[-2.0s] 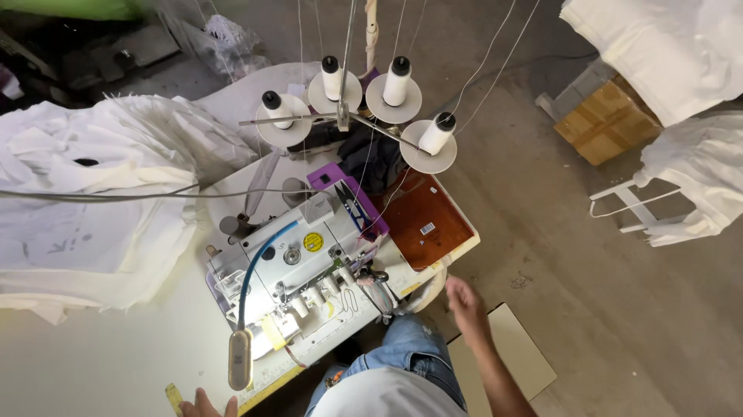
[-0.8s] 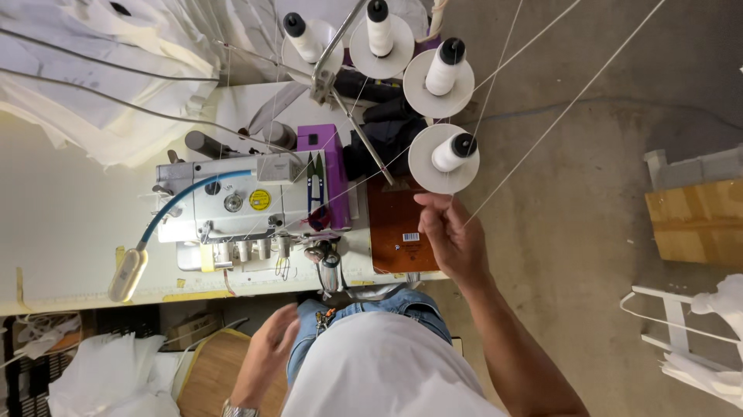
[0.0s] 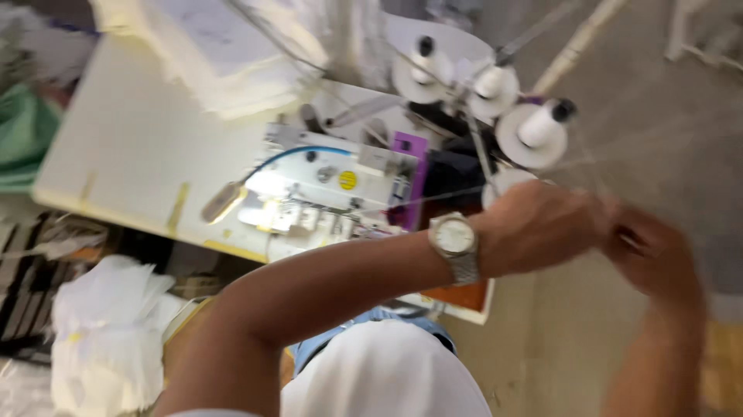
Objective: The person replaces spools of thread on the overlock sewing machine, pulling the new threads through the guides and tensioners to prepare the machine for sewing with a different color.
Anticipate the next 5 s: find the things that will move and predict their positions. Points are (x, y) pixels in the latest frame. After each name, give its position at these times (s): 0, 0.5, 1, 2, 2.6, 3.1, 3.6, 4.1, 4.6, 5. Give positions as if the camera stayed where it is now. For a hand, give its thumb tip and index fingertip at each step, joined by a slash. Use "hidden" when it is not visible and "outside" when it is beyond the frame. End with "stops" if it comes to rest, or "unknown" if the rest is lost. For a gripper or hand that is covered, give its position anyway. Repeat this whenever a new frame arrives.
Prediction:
dark thread snips: (401, 191) (401, 191) (401, 191) (401, 191) (401, 191) (445, 270) (464, 265) (493, 259) (491, 250) (445, 261)
white thread strands: hidden hidden hidden (469, 221) (468, 225) (454, 243) (449, 249) (456, 250) (421, 212) (441, 243)

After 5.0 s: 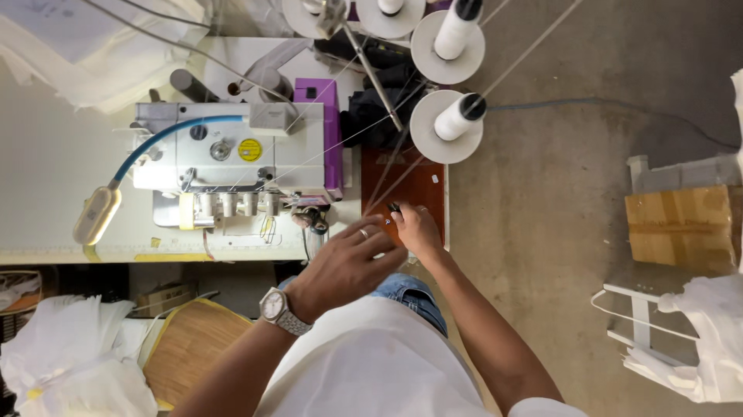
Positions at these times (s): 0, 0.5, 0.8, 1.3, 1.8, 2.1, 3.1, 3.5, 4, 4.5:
white thread spool: (459, 118) (459, 118) (461, 125) (509, 76) (457, 180) (431, 232) hidden hidden hidden (403, 161)
white thread spool: (456, 29) (456, 29) (456, 29) (463, 29) (419, 146) (398, 203) (376, 170) stops
white thread strands: (381, 195) (385, 228) (385, 227) (378, 233) (383, 228) (390, 222) (381, 229) (368, 234) (364, 229) (367, 225)
left hand: (400, 255)/(408, 256) (393, 290)/(394, 284) (395, 284)/(395, 279) (398, 289)/(396, 282) (393, 283)/(393, 280) (402, 275)/(399, 274) (393, 278)/(393, 272) (383, 289)/(382, 283) (372, 281)/(371, 278) (368, 277)/(369, 272)
right hand: (395, 211)/(399, 209) (461, 166)/(464, 158) (461, 107)/(492, 76) (470, 21)/outside unknown

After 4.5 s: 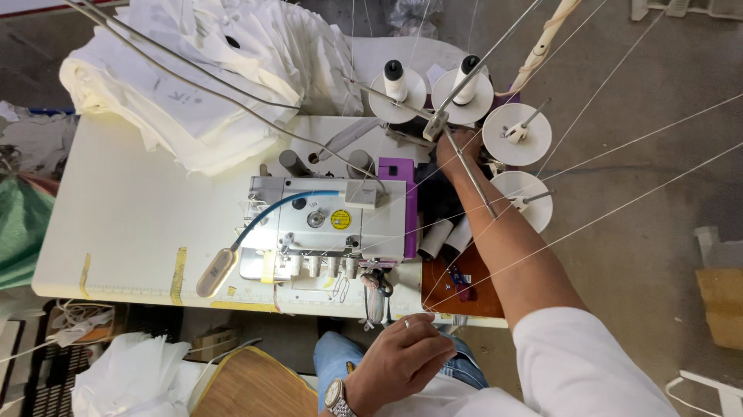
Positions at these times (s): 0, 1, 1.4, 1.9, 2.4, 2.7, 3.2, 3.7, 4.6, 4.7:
black thread spool: hidden (520, 317) (542, 333) (573, 290) (552, 306) (579, 270) (535, 193) stops
white thread strands: (447, 298) (491, 284) (516, 282) (438, 299) (505, 258) (474, 273) (502, 307) (497, 300) (520, 293) (505, 284)
left hand: (449, 350)/(449, 345) (470, 308)/(472, 298) (511, 317)/(520, 281) (450, 325)/(453, 336) (506, 287)/(526, 270) (468, 302)/(481, 308) (501, 337)/(471, 349) (496, 343)/(498, 346) (454, 330)/(459, 336) (413, 325)/(411, 335)
right hand: (449, 152)/(451, 147) (543, 329)/(490, 294) (571, 341)/(504, 317) (559, 311)/(557, 272) (550, 341)/(524, 282) (564, 286)/(568, 248) (520, 203)/(535, 177) (518, 258)/(537, 228) (600, 250)/(589, 265) (607, 251)/(595, 268)

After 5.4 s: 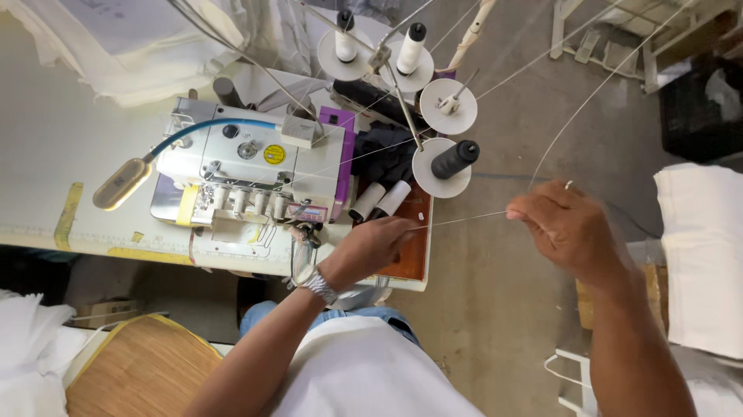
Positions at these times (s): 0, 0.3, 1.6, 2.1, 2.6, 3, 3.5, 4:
white thread strands: (462, 220) (467, 237) hidden hidden hidden (540, 175) (473, 233) (418, 198)
left hand: (410, 234)/(420, 226) (403, 290)/(407, 267) (428, 183)/(431, 185) (436, 196)/(428, 182) (430, 218)/(439, 195) (499, 244)/(488, 181) (397, 282)/(392, 291) (319, 301)/(320, 293)
right hand: (522, 205)/(515, 214) (512, 215)/(508, 220) (467, 204)/(465, 188) (452, 200)/(453, 192) (497, 197)/(485, 188) (527, 203)/(517, 205) (524, 196)/(515, 197) (580, 201)/(563, 196)

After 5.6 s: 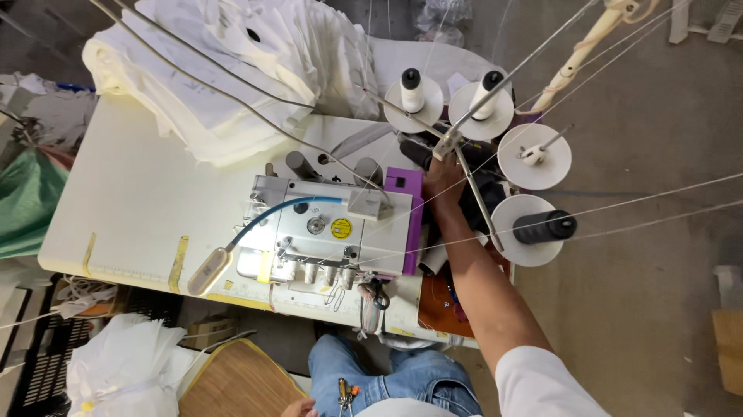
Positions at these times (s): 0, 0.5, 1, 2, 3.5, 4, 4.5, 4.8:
black thread spool: (419, 154) (434, 169) (459, 229) (498, 328) (506, 380) (503, 364) (499, 350) (461, 361)
right hand: (420, 169)/(440, 148) (432, 180)/(452, 165) (475, 250)/(459, 247) (518, 328)/(488, 305) (534, 359)/(479, 366) unknown

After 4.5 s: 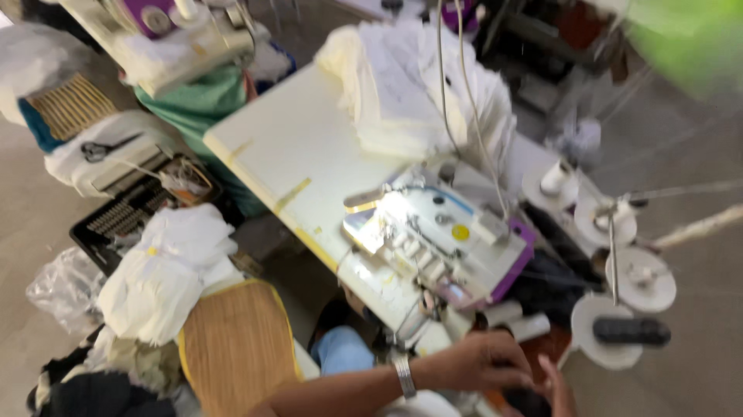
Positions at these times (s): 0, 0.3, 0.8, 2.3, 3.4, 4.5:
black thread spool: (528, 402) (499, 385) (509, 401) (664, 252) stops
left hand: (528, 378)/(536, 373) (461, 306)/(465, 302) (495, 384)/(504, 371) (577, 404)/outside (536, 368)/(538, 373) (565, 324)/(568, 323)
right hand: (501, 408)/(539, 358) (486, 395)/(530, 342) outside/(523, 365) (656, 271)/(668, 249) outside (651, 350)/(652, 344)

